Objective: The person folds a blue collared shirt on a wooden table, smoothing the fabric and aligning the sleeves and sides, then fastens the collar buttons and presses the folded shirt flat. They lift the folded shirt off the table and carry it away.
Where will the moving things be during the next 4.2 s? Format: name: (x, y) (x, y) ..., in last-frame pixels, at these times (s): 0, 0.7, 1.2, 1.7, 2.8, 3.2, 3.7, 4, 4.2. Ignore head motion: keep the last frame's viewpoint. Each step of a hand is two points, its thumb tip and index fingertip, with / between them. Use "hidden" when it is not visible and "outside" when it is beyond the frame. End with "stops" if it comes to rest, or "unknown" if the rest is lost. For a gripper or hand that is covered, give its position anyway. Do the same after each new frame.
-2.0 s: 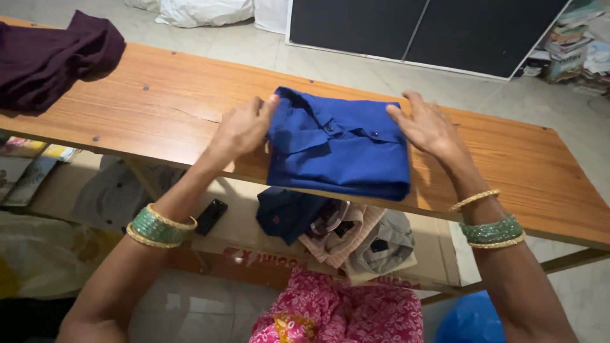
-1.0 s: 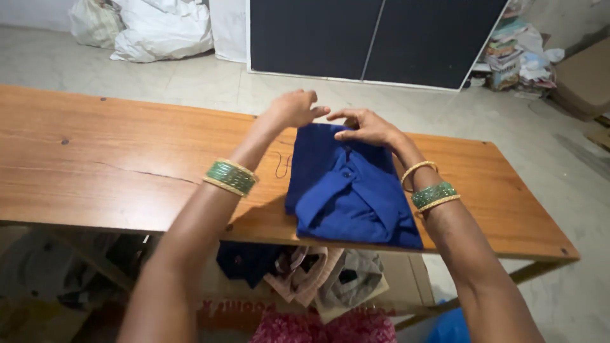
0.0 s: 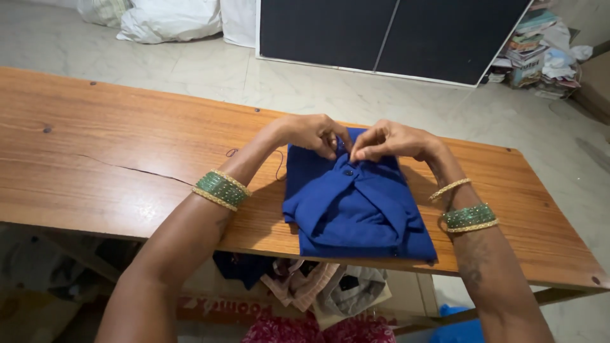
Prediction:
left hand: (333, 159)/(348, 152) (345, 162)/(333, 154) (348, 160)/(335, 153) (350, 171)/(325, 149) (350, 173)/(341, 130) (347, 170)/(338, 124) (346, 170)/(337, 125) (347, 170)/(340, 124) (347, 171)/(339, 112)
right hand: (358, 159)/(354, 160) (361, 181)/(369, 182) (363, 181)/(371, 182) (353, 136)/(352, 139) (350, 151)/(349, 144) (353, 143)/(348, 139) (348, 141)/(345, 138) (355, 116)/(354, 119) (352, 109)/(350, 115)

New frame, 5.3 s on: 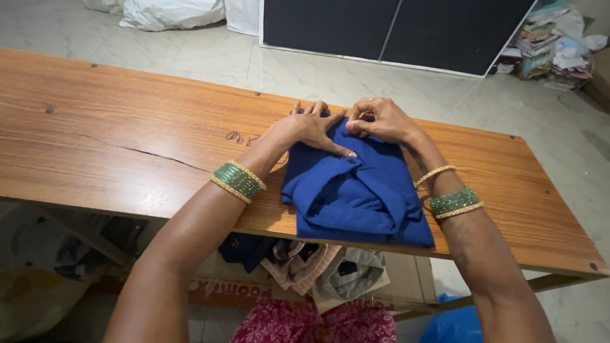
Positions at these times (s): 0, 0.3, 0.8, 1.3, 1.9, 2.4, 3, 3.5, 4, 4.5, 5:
right hand: (348, 126)/(351, 126) (353, 121)/(353, 128) (345, 125)/(357, 136) (340, 141)/(339, 130) (371, 96)/(372, 106) (362, 113)/(360, 109) (358, 112)/(361, 111) (351, 145)/(349, 137) (357, 136)/(353, 131) (353, 143)/(351, 138) (348, 127)/(356, 129)

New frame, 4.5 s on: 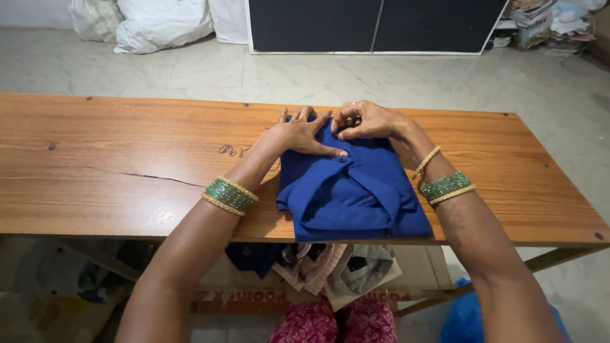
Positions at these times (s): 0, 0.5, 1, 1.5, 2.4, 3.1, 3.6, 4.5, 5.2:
blue collared shirt: (347, 179) (346, 179) (347, 177) (346, 177) (345, 178) (345, 177) (349, 176) (357, 177) (361, 178)
left hand: (340, 161)/(328, 111) (338, 161)/(327, 112) (340, 160)/(327, 110) (339, 160)/(327, 111) (337, 160)/(325, 109) (338, 159)/(326, 111) (340, 156)/(326, 107) (357, 149)/(353, 114) (356, 129)/(354, 110)
right hand: (339, 139)/(337, 134) (333, 124)/(341, 125) (336, 130)/(332, 123) (341, 126)/(341, 126) (333, 124)/(334, 123) (326, 138)/(334, 133) (330, 105)/(325, 100) (360, 215)/(349, 174) (419, 190)/(382, 164)

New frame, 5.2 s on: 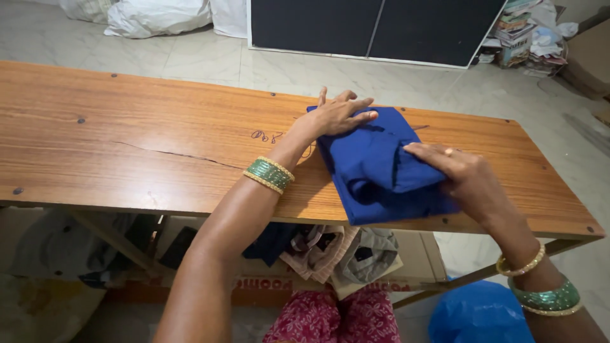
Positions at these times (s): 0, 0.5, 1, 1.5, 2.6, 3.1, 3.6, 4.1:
blue collared shirt: (377, 164) (378, 164) (381, 163) (378, 164) (425, 169) (431, 156) stops
left hand: (374, 118)/(369, 101) (377, 142)/(375, 108) (380, 141)/(390, 124) (386, 147)/(391, 125) (387, 129)/(382, 128) (401, 181)/(424, 136) (419, 171)/(419, 165) (426, 167)/(419, 162)
right hand: (435, 174)/(404, 148) (401, 229)/(395, 181) (400, 223)/(401, 192) (416, 180)/(417, 151) (437, 144)/(433, 127) (447, 156)/(445, 141) (431, 165)/(434, 152) (434, 162)/(436, 150)

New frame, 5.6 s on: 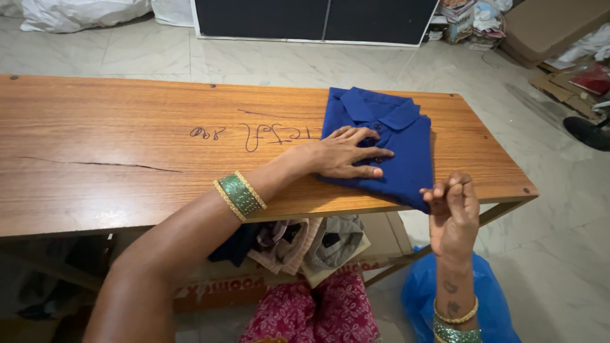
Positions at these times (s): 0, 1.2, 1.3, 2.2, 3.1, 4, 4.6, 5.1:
blue collared shirt: (379, 146) (379, 142) (377, 140) (372, 143) (310, 138) (328, 146) (320, 143) (318, 143)
left hand: (379, 177)/(391, 157) (392, 195)/(400, 161) (398, 195)/(398, 157) (412, 197)/(401, 156) (359, 177)/(343, 140) (306, 88)/(293, 85) (301, 83)/(292, 75) (284, 86)/(298, 84)
right hand: (457, 184)/(450, 184) (406, 216)/(402, 208) (404, 215)/(399, 207) (384, 219)/(380, 206) (316, 284)/(305, 273) (321, 94)/(328, 88) (313, 87)/(320, 83) (329, 90)/(305, 83)

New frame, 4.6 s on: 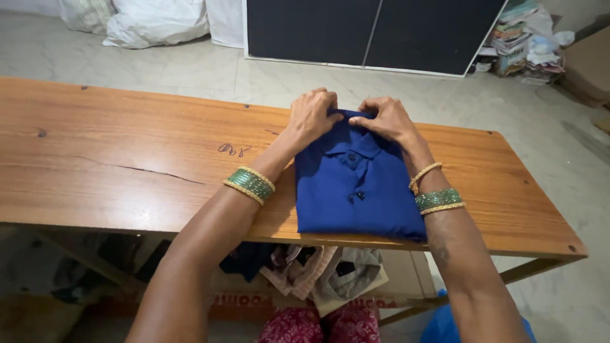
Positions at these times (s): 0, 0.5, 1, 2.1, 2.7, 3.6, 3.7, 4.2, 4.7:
left hand: (341, 117)/(333, 108) (323, 118)/(337, 117) (325, 128)/(337, 129) (328, 127)/(336, 119) (327, 126)/(338, 117) (329, 117)/(332, 121) (329, 114)/(323, 125) (326, 97)/(331, 110) (318, 127)/(326, 119)
right hand: (353, 122)/(360, 117) (369, 125)/(345, 117) (376, 132)/(343, 120) (367, 125)/(347, 114) (364, 135)/(342, 118) (360, 125)/(347, 114) (365, 115)/(352, 106) (348, 127)/(335, 128) (331, 144)/(348, 151)

